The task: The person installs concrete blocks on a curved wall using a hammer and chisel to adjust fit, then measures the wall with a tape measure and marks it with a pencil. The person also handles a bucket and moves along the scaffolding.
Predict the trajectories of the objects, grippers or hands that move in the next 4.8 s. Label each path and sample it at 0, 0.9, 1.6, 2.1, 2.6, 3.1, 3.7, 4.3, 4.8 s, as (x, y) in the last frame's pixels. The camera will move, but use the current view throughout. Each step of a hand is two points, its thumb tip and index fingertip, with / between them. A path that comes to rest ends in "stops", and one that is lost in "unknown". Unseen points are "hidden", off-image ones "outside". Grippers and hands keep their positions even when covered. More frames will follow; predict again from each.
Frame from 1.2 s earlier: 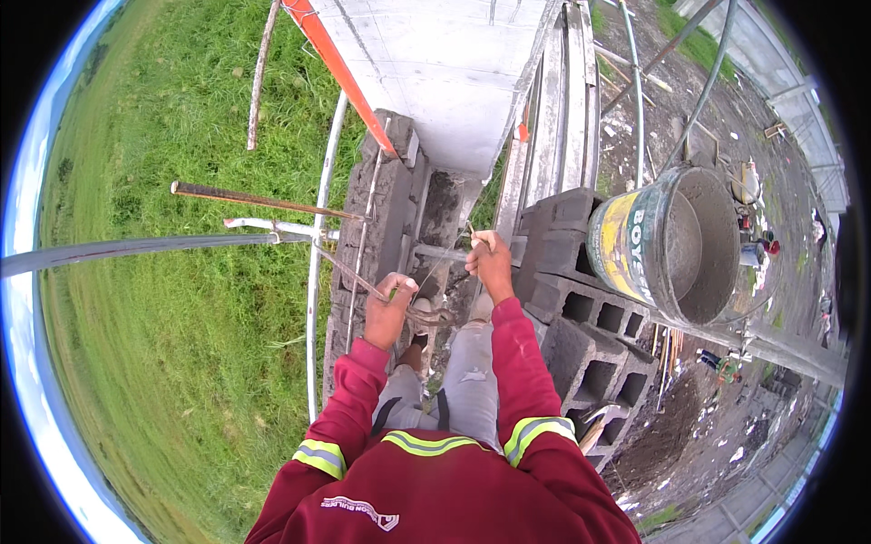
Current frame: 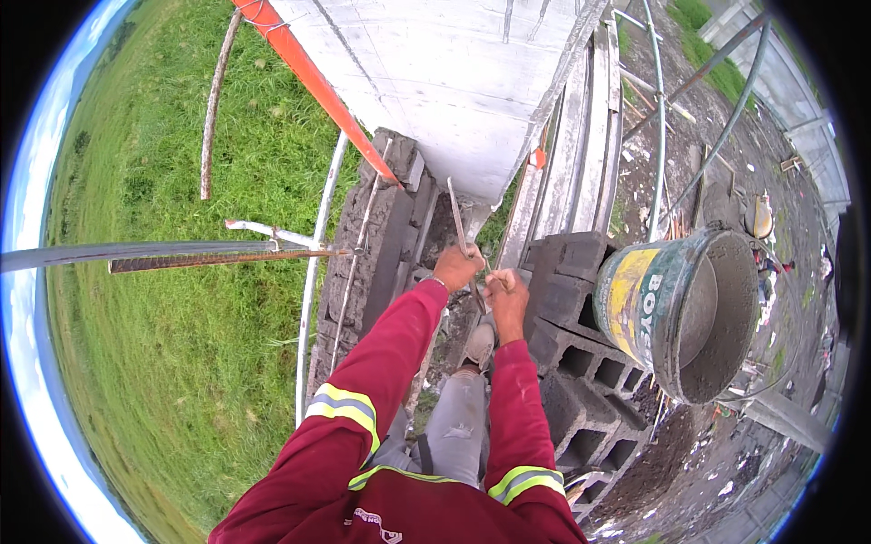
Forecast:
bent steel rebar piece: (467, 256) (475, 259) (452, 270) (496, 302) (519, 377) (566, 343) (578, 340) stops
small green-handled tool: hidden hidden (446, 288) (452, 284) (440, 318) (427, 351) (411, 370) (556, 342) (326, 418)
left hand: (481, 262)/(477, 263) (489, 266)/(483, 266) (468, 264)/(465, 269) (472, 255)/(466, 273) (432, 271)/(428, 261) (449, 334)/(453, 332) (432, 351)/(435, 351) (560, 362)/(557, 336) (342, 431)/(337, 409)
right hand: (490, 276)/(489, 276) (496, 286)/(501, 283) (475, 294)/(477, 297) (501, 322)/(501, 323) (499, 401)/(498, 400) (563, 335)/(567, 343) (569, 342)/(578, 346) (511, 437)/(512, 433) (355, 433)/(363, 418)

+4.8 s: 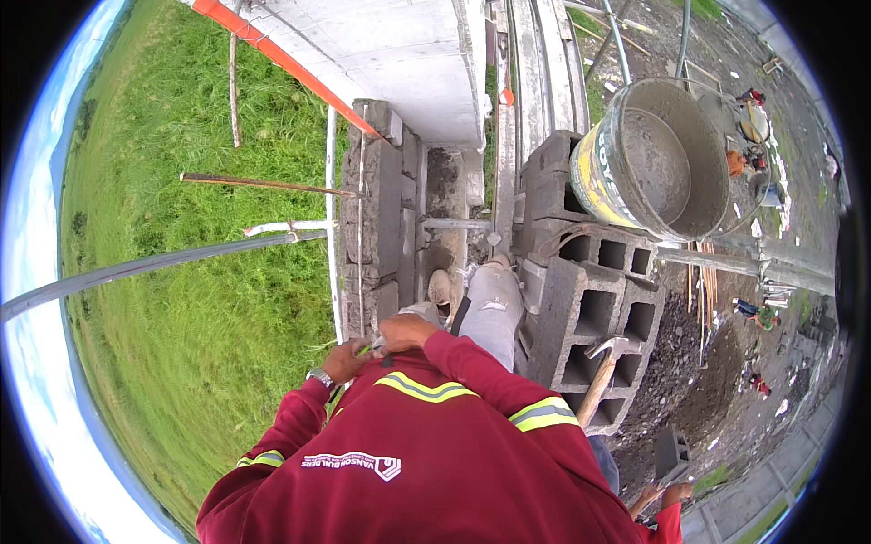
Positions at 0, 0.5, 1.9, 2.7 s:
small green-handled tool: (362, 351) (340, 372) hidden hidden
claw hammer with wooden handle: (599, 384) (599, 384) (599, 384) (619, 387)
left hand: (377, 357)/(372, 343) (366, 352)/(370, 346) (508, 331)/(525, 305) (416, 181)/(424, 175)
right hand: (389, 354)/(395, 342) (383, 344)/(379, 338) (513, 320)/(512, 320) (598, 403)/(611, 411)

